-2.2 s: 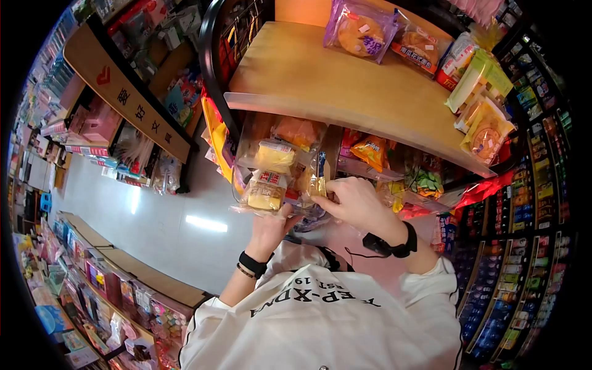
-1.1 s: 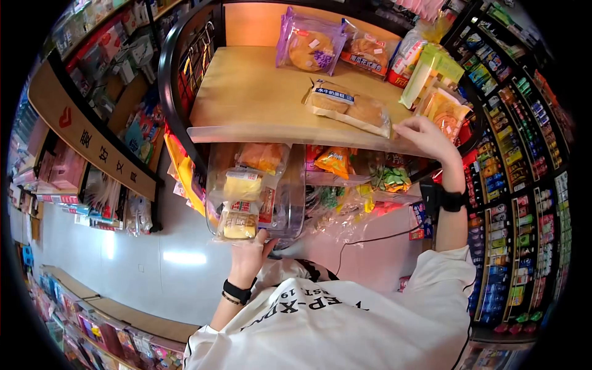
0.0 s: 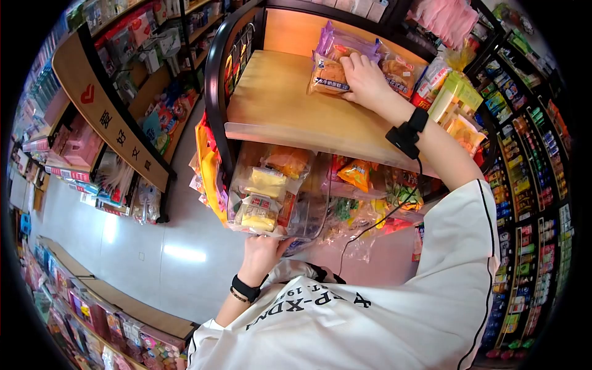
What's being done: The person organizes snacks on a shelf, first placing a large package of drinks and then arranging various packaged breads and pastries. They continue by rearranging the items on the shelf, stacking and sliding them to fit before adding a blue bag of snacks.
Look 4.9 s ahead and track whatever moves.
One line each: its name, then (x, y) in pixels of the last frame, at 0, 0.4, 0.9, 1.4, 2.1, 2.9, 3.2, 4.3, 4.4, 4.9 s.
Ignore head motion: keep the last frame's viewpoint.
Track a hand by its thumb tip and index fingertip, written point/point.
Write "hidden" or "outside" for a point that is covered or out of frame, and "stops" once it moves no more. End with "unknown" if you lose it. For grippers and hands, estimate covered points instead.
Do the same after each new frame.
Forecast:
square sponge cake in clear bag: (266, 181) (266, 181) (265, 183) (335, 160) (405, 95) stops
white and yellow pouch of orange bread: (288, 161) (288, 161) (288, 161) (288, 161) (288, 161) (288, 161) (284, 167) (421, 101) (415, 103) (421, 110)
right hand: (347, 93)/(345, 59) (283, 171)/(284, 159) (289, 183)/(278, 176) (369, 129)/(358, 129) (417, 83)/(414, 80) (300, 159)/(297, 159) (300, 144)/(297, 143) (441, 75)/(433, 81) (429, 78)/(427, 85) (444, 90)/(441, 93)

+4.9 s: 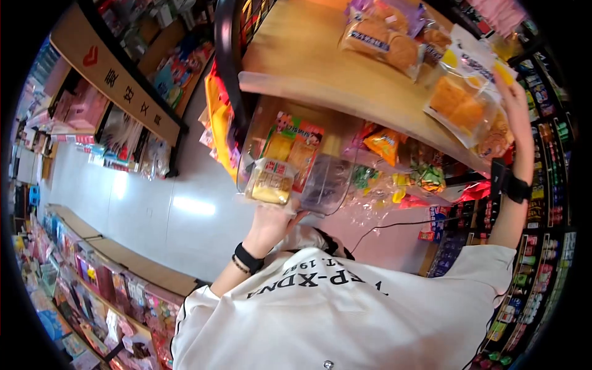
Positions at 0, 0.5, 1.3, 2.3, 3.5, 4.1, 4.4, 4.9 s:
square sponge cake in clear bag: (449, 72) (449, 72) (449, 72) (449, 72) (318, 13) (311, 7) stops
white and yellow pouch of orange bread: (467, 91) (406, 58) (469, 53) outside outside stops
long pastry pack with white and red label: (271, 182) (271, 182) (271, 182) (271, 182) (271, 182) (271, 182) (259, 165) (350, 125)
clear plastic bin: (298, 159) (299, 158) (298, 158) (299, 158) (300, 154) (299, 173) (298, 143) (297, 161)
left hand: (302, 213)/(295, 207) (302, 213)/(296, 208) (303, 213)/(296, 209) (308, 212)/(295, 209) (312, 202)/(301, 194) (307, 202)/(303, 190) (304, 203)/(301, 192) (311, 190)/(304, 186)
right hand: (495, 77)/(490, 79) (448, 22)/(433, 6) (496, 44)/(482, 41) outside outside (238, 120)/(230, 85) (268, 178)/(267, 156) (402, 115)/(386, 111)

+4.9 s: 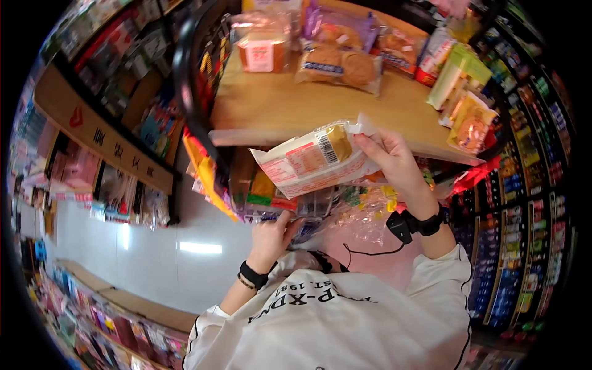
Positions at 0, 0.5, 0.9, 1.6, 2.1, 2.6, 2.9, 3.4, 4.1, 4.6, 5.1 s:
long pastry pack with white and red label: (314, 159) (427, 111) (430, 115) (426, 59) (405, 71) (405, 72) stops
clear plastic bin: (280, 197) (274, 175) (273, 175) (267, 175) (266, 177) (265, 176) (264, 176) (263, 174) (267, 177) (279, 194) (261, 177)
left hand: (299, 222)/(291, 219) (302, 196)/(292, 197) (302, 197)/(296, 194) (305, 194)/(297, 192) (304, 194)/(297, 192) (306, 193)/(300, 190) (305, 193)/(299, 189) (306, 192)/(301, 189) (305, 196)/(297, 193) (312, 237)/(300, 238) (304, 193)/(296, 190)
right hand: (360, 139)/(345, 138) (448, 147)/(440, 124) (451, 116)/(456, 99) (426, 74)/(426, 37) (405, 79)/(399, 52) (418, 82)/(414, 54) (412, 90)/(413, 53) (399, 91)/(397, 56) (378, 113)/(369, 84) (418, 174)/(407, 166) (385, 187)/(385, 172)

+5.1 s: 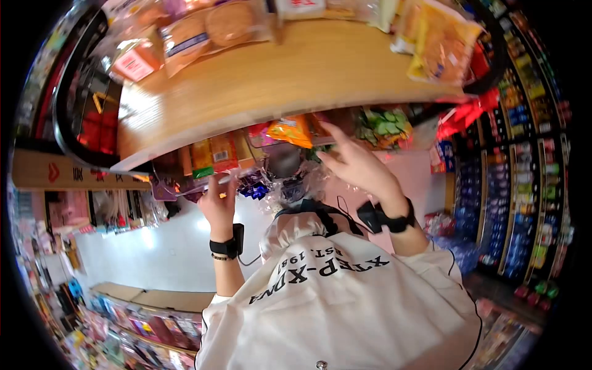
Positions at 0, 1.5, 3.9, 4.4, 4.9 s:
long blue snack bag: hidden hidden hidden (286, 242) (269, 340)
left hand: (234, 178)/(225, 177) (296, 174)/(292, 165) unknown
right hand: (322, 154)/(323, 132) (388, 171)/(395, 152) unknown

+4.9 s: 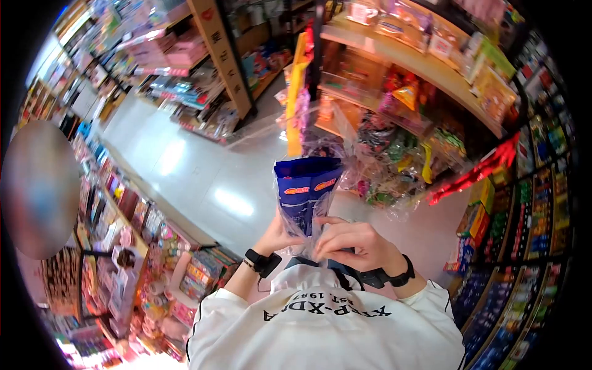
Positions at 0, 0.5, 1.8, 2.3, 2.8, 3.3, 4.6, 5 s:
long blue snack bag: (307, 196) (303, 177) (563, 191) hidden hidden hidden (511, 28) (510, 22)
left hand: (305, 241)/(292, 196) (309, 216)/(307, 200) (505, 64)/(499, 58) (498, 42)/(493, 39) (497, 45)/(494, 45) stops
right hand: (328, 253)/(323, 254) (322, 232)/(314, 227) (547, 197)/(557, 206) unknown

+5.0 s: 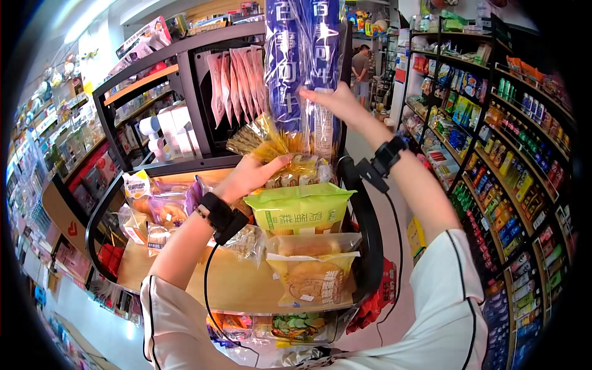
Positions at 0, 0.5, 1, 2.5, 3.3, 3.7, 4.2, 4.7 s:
long pastry pack with white and red label: (244, 241) (244, 241) (244, 241) (233, 243) (219, 265) (225, 266) stops
long blue snack bag: (305, 74) (321, 74) (319, 87) (297, 133) stops
yellow packet with round pastry: (313, 278) (313, 278) (313, 278) (313, 278) (305, 288) (198, 220) (217, 211) (220, 221)
left hand: (288, 158)/(289, 151) (286, 158)/(287, 152) (262, 169)/(256, 170) (222, 254)/(229, 225) (208, 268)/(218, 242) (209, 270)/(219, 245) (211, 263)/(217, 242) (213, 266)/(219, 244)
right hand: (302, 94)/(302, 88) (315, 93)/(312, 88) (325, 87)/(356, 73) (303, 283)/(298, 241) (318, 305)/(298, 267) (218, 234)/(183, 162) (224, 221)/(213, 197) (288, 267)/(302, 238)

